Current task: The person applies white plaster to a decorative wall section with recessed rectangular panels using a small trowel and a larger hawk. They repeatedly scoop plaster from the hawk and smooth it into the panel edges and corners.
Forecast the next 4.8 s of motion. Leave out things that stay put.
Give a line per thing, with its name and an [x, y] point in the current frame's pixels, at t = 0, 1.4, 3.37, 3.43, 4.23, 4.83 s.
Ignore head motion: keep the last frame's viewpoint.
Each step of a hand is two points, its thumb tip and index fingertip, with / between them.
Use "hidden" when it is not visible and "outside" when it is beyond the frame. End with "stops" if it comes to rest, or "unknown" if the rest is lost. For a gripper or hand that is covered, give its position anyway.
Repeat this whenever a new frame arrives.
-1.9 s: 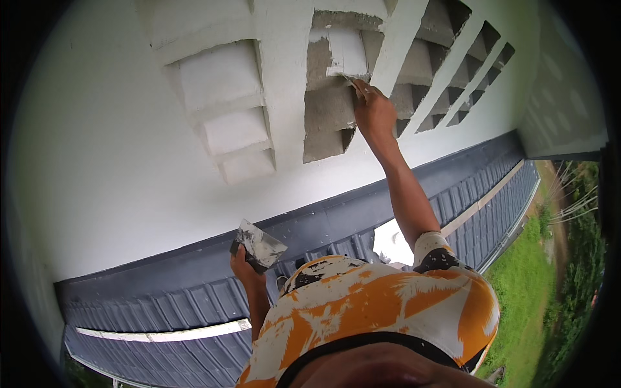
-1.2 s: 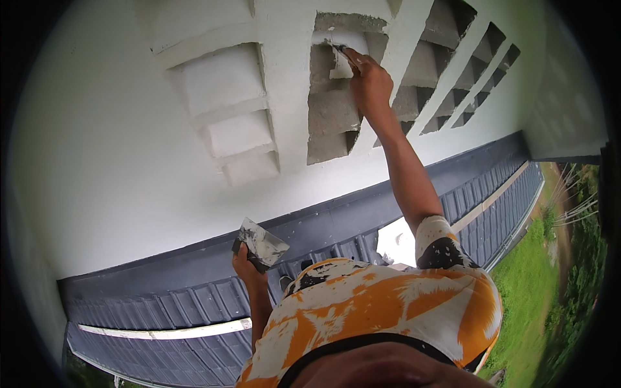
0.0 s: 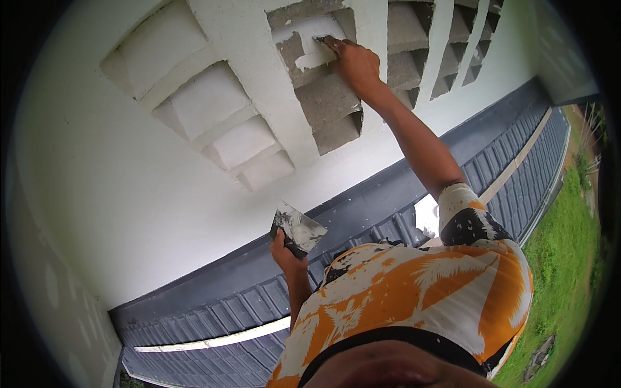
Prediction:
small putty knife: [326, 42] [328, 24] [366, 56] [363, 56] [376, 32] [346, 68]
wide metal plaster scraper (hawk): [297, 231] [287, 227] [299, 229] [298, 229] [304, 223] [305, 221]
left hand: [278, 230]/[282, 220] [273, 223]/[279, 215] [282, 230]/[288, 221] [283, 231]/[289, 222] [289, 218]/[296, 212] [289, 217]/[296, 210]
right hand: [342, 56]/[326, 40] [341, 40]/[330, 22] [377, 60]/[380, 51] [369, 63]/[373, 57] [384, 38]/[386, 43] [355, 74]/[355, 80]

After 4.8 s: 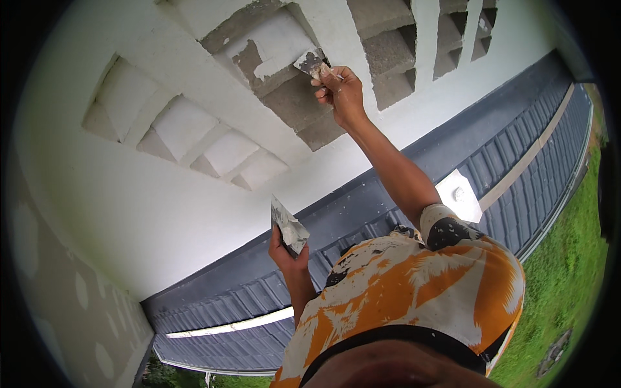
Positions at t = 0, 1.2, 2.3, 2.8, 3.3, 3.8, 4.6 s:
small putty knife: [313, 66] [302, 67] [313, 100] [353, 106] [281, 110] [282, 105] [288, 137]
wide metal plaster scraper (hawk): [289, 228] [291, 229] [271, 223] [302, 205] [287, 222] [290, 234] [285, 239]
left hand: [274, 225]/[280, 217] [275, 228]/[281, 216] [258, 222]/[262, 210] [278, 199]/[287, 185] [265, 219]/[272, 207] [271, 230]/[278, 218] [264, 236]/[269, 222]
right hand: [325, 70]/[327, 76] [297, 74]/[291, 76] [315, 116]/[320, 122] [343, 119]/[349, 133] [290, 101]/[289, 103] [291, 95]/[289, 102] [298, 131]/[298, 129]

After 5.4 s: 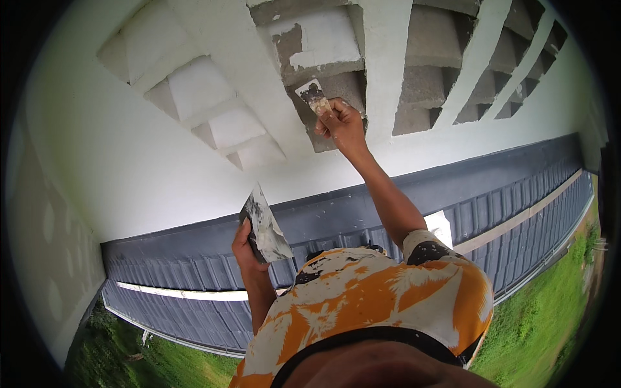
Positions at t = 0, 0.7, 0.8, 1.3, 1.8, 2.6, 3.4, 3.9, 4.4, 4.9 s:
small putty knife: [314, 98] [334, 85] [346, 76] [312, 90] [309, 97] [338, 82] [304, 161] [291, 174] [283, 192] [289, 178]
wide metal plaster scraper (hawk): [265, 228] [257, 231] [257, 232] [258, 231] [261, 233] [264, 234] [243, 185] [258, 183] [258, 181] [241, 184]
left hand: [245, 221]/[253, 210] [240, 224]/[247, 212] [240, 225]/[247, 213] [241, 225]/[247, 214] [243, 228]/[250, 216] [244, 227]/[250, 215] [218, 184]/[220, 174] [238, 171]/[244, 164] [241, 169]/[247, 166] [222, 178]/[226, 172]
right hand: [325, 106]/[323, 115] [328, 90]/[325, 92] [333, 84]/[330, 85] [307, 100]/[303, 100] [314, 104]/[310, 110] [345, 85]/[346, 83] [318, 163]/[312, 151] [314, 182]/[294, 170] [310, 185]/[289, 188] [303, 170]/[293, 169]

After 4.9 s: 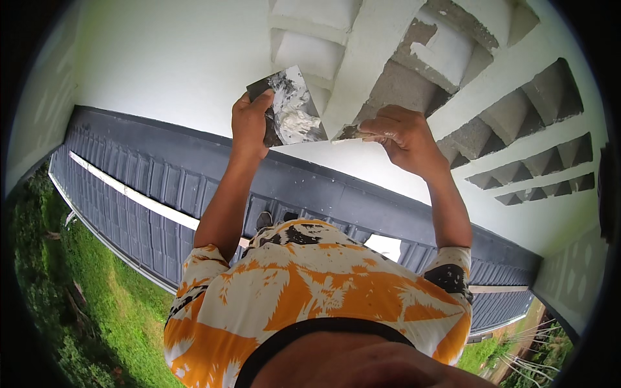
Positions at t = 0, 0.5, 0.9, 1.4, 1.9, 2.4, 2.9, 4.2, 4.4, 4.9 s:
small putty knife: [353, 134] [367, 100] [370, 120] [353, 134] [386, 102] [426, 35] [430, 35] [416, 57] [425, 36] [407, 53]
wide metal plaster scraper (hawk): [287, 109] [310, 116] [305, 109] [297, 103] [293, 125] [257, 152] [218, 145] [203, 143] [203, 144] [209, 144]
left hand: [272, 91]/[279, 88] [290, 101]/[302, 96] [282, 96]/[290, 89] [274, 88]/[280, 85] [267, 116]/[276, 102] [237, 144]/[243, 134] [204, 137]/[211, 129] [192, 137]/[200, 131] [190, 136]/[199, 131] [198, 137]/[204, 130]
right hand: [370, 136]/[364, 130] [377, 112]/[368, 104] [385, 136]/[378, 123] [378, 142]/[362, 132] [403, 106]/[395, 110] [429, 58]/[426, 38] [426, 53]/[429, 44] [412, 76]/[415, 61] [420, 54]/[421, 43] [406, 71]/[406, 65]

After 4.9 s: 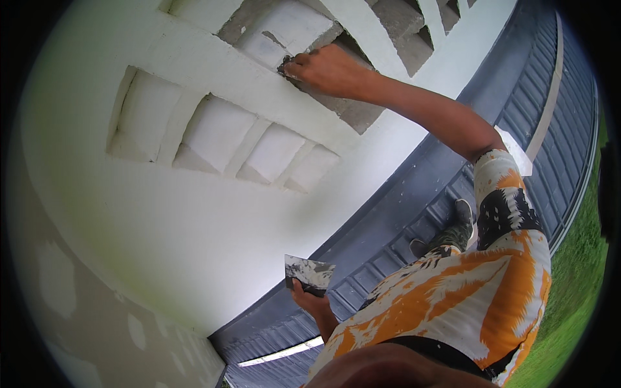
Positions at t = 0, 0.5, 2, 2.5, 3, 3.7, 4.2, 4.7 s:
small putty knife: [286, 67] [271, 29] [311, 70] [289, 40] [279, 21] [356, 141] [259, 44] [270, 32]
wide metal plaster scraper (hawk): [309, 275] [309, 270] [318, 267] [319, 265] [322, 261] [338, 184] [332, 228] [330, 244]
left hand: [296, 280]/[295, 271] [295, 275]/[295, 266] [304, 274]/[303, 264] [304, 274]/[303, 263] [308, 269]/[307, 259] [321, 185]/[325, 173] [315, 234]/[315, 220] [316, 254]/[315, 242]
right hand: [307, 73]/[300, 71] [286, 28]/[274, 27] [335, 68]/[311, 66] [312, 38]/[291, 40] [296, 20]/[277, 20] [388, 125]/[359, 129] [285, 46]/[261, 43] [299, 34]/[273, 30]

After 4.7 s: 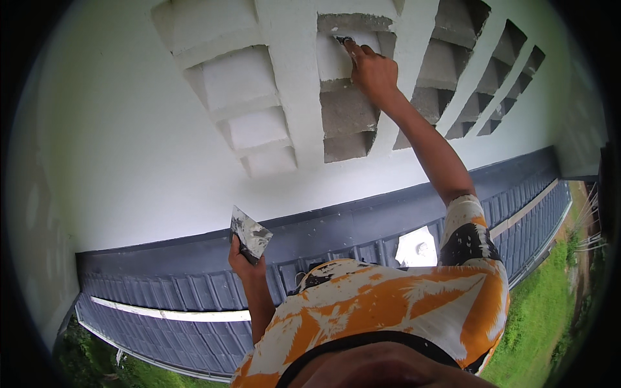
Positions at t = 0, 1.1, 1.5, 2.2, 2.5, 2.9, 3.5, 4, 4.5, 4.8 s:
small putty knife: [345, 44] [369, 43] [372, 96] [357, 174] [360, 170] [379, 169] [366, 186] [349, 166] [334, 181] [339, 70]
wide metal plaster scraper (hawk): [250, 235] [247, 244] [251, 250] [264, 231] [280, 203] [316, 173] [294, 178] [282, 180] [258, 179] [239, 248]
left hand: [234, 236]/[238, 226] [230, 245]/[235, 234] [235, 250]/[240, 240] [244, 231]/[250, 219] [262, 196]/[268, 184] [296, 163]/[296, 153] [274, 169]/[274, 159] [259, 177]/[258, 165] [238, 176]/[235, 165] [224, 247]/[222, 240]
right hand: [362, 63]/[349, 44] [380, 59]/[372, 44] [387, 109]/[376, 93] [367, 179]/[358, 175] [374, 170]/[363, 179] [394, 177]/[389, 168] [386, 187]/[374, 179] [371, 175]/[361, 164] [356, 179]/[346, 174] [349, 79]/[349, 83]

